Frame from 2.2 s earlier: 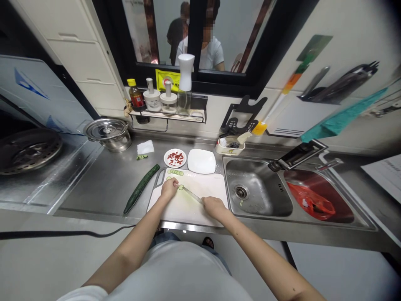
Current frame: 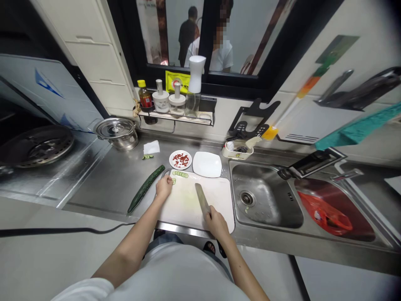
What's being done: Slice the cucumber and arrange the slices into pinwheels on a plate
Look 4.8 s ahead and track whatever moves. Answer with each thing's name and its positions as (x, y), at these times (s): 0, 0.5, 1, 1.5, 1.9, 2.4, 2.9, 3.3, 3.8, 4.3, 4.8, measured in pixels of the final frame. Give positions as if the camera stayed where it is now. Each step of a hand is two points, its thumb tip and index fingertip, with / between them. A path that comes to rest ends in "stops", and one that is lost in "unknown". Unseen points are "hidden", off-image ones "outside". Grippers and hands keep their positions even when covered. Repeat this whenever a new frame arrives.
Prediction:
kitchen knife: (204, 203) (206, 202) (207, 205) (206, 204) (201, 209) (197, 211) (197, 209) (196, 206) stops
cucumber slice: (187, 176) (187, 176) (186, 175) (187, 182) (186, 194) stops
left hand: (171, 181)/(171, 180) (175, 178)/(175, 177) (185, 175)/(186, 174) (185, 182)/(185, 180) (182, 192)/(184, 190) stops
right hand: (209, 213)/(206, 212) (211, 213)/(209, 212) (213, 215)/(211, 214) (212, 215)/(210, 213) (209, 219)/(207, 219) (206, 221)/(204, 219) (207, 220)/(203, 218) (205, 218)/(202, 215) (206, 218)/(202, 215) (205, 216)/(202, 213) (207, 212)/(203, 210)

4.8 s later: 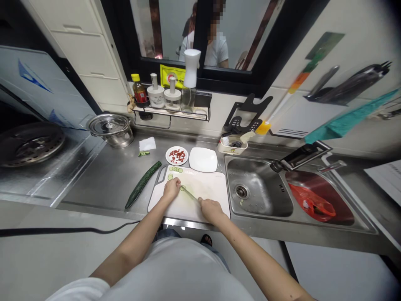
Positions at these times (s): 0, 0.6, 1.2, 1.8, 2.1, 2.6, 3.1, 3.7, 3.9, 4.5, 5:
kitchen knife: (193, 197) (194, 200) (201, 204) (203, 200) (203, 199) (203, 199) (203, 200) (203, 200) (202, 199) (198, 203) (197, 203)
cucumber slice: (182, 188) (183, 188) (184, 189) (172, 178) (171, 177) (171, 177) hidden hidden hidden (170, 178) (170, 178)
cucumber slice: hidden hidden hidden (181, 171) (181, 171) (181, 171) (181, 170) (181, 171) (184, 177) (185, 188) (185, 188)
left hand: (178, 185)/(180, 183) (179, 186)/(180, 183) (181, 188)/(182, 188) (173, 181)/(172, 181) (167, 179)/(169, 179) (169, 177)/(170, 178) (178, 172)/(181, 169) (180, 171)/(181, 170) (181, 175)/(182, 174) (180, 186)/(183, 185) (180, 185)/(182, 183)
right hand: (204, 205)/(201, 203) (205, 209)/(201, 207) (209, 214)/(207, 214) (210, 210)/(209, 211) (210, 209)/(208, 210) (210, 209)/(208, 210) (210, 210)/(208, 211) (209, 210)/(208, 212) (209, 209)/(207, 211) (207, 213)/(205, 212) (206, 214)/(203, 213)

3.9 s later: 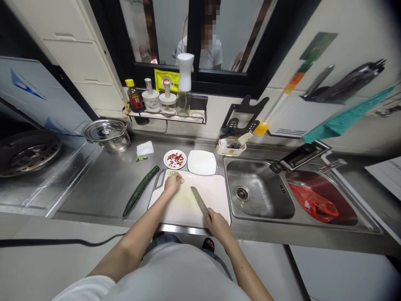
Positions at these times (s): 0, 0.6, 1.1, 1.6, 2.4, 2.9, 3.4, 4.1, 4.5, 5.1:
cucumber slice: (182, 181) (184, 193) (184, 192) (184, 193) (183, 193) (184, 192) (184, 193) (184, 192) (176, 190) (167, 186)
left hand: (179, 180)/(181, 178) (179, 190)/(182, 189) (178, 190)/(181, 188) (178, 189)/(181, 188) (179, 190)/(181, 188) (179, 189)/(181, 188) (178, 189)/(181, 187) (182, 192)/(183, 192) (175, 190)/(174, 191) (165, 187)/(166, 186)
right hand: (208, 214)/(207, 216) (207, 218)/(205, 217) (206, 219)/(203, 218) (204, 217)/(201, 215) (205, 212)/(202, 210) (205, 209)/(202, 208) (207, 215)/(203, 214) (211, 219)/(209, 220) (211, 216)/(210, 217) (211, 215)/(209, 216)

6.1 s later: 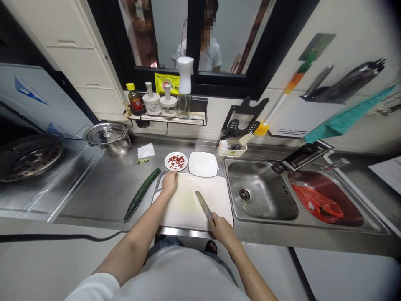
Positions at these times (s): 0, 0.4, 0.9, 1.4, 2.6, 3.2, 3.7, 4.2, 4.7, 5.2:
kitchen knife: (206, 208) (205, 207) (205, 208) (204, 208) (198, 213) (196, 209) (196, 208) (196, 211) (195, 208) (196, 207)
cucumber slice: (178, 176) (183, 183) (188, 198) stops
left hand: (176, 177)/(178, 175) (183, 182)/(181, 183) (187, 196)/(186, 197) (185, 197)/(185, 196) (181, 195)/(182, 192) stops
right hand: (212, 219)/(211, 220) (212, 218)/(211, 219) (212, 218)/(210, 220) (211, 221)/(211, 222) (207, 224)/(205, 224) (206, 219)/(203, 218) (205, 219)/(203, 218) (206, 222)/(204, 221) (205, 218)/(203, 217) (207, 219)/(204, 217)

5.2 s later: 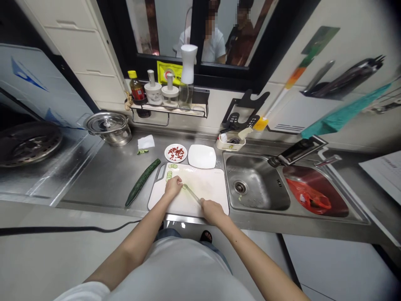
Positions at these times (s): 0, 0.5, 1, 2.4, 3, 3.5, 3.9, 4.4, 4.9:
kitchen knife: (195, 196) (195, 197) (195, 196) (205, 192) (209, 191) stops
cucumber slice: (185, 186) (185, 186) (184, 186) (185, 186) (169, 181) (168, 182) hidden hidden hidden
cucumber slice: hidden hidden hidden (175, 166) (175, 166) (175, 166) (175, 166) (175, 166) (182, 172)
left hand: (181, 184)/(181, 182) (181, 184)/(181, 182) (181, 184)/(181, 182) (183, 185)/(182, 187) (167, 182)/(167, 182) (167, 181)/(167, 182) (172, 170)/(173, 168) (175, 167)/(175, 166) (179, 173)/(180, 172)
right hand: (205, 206)/(202, 205) (205, 205)/(202, 205) (205, 205)/(201, 204) (209, 202)/(208, 203) (213, 200)/(212, 201) stops

